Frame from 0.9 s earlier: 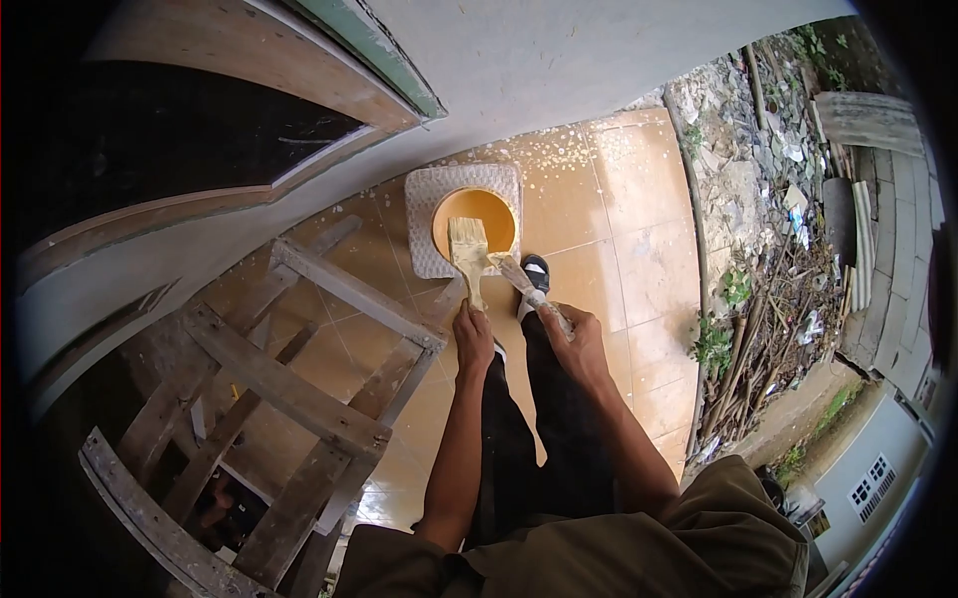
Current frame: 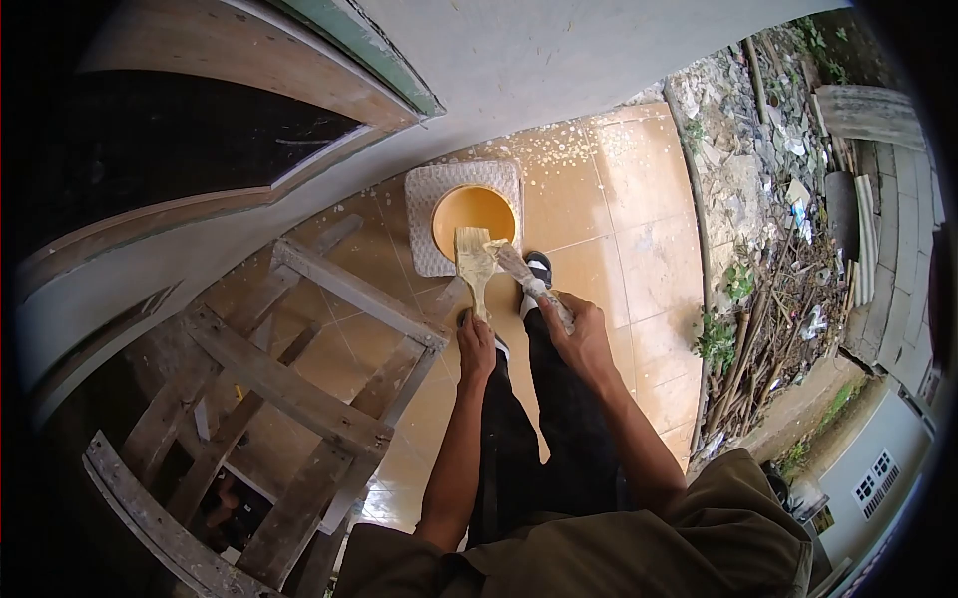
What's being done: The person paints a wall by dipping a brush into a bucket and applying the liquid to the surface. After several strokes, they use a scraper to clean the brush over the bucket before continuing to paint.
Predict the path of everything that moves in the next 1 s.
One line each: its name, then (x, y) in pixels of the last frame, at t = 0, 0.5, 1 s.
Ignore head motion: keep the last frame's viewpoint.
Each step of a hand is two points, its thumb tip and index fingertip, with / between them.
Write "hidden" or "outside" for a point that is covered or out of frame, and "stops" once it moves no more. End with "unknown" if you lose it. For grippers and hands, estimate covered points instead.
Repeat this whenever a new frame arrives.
paint-stained metal scraper: (531, 283) (518, 293) (515, 264)
right hand: (544, 302)/(552, 311) (532, 308)/(538, 318) (522, 281)/(527, 297)

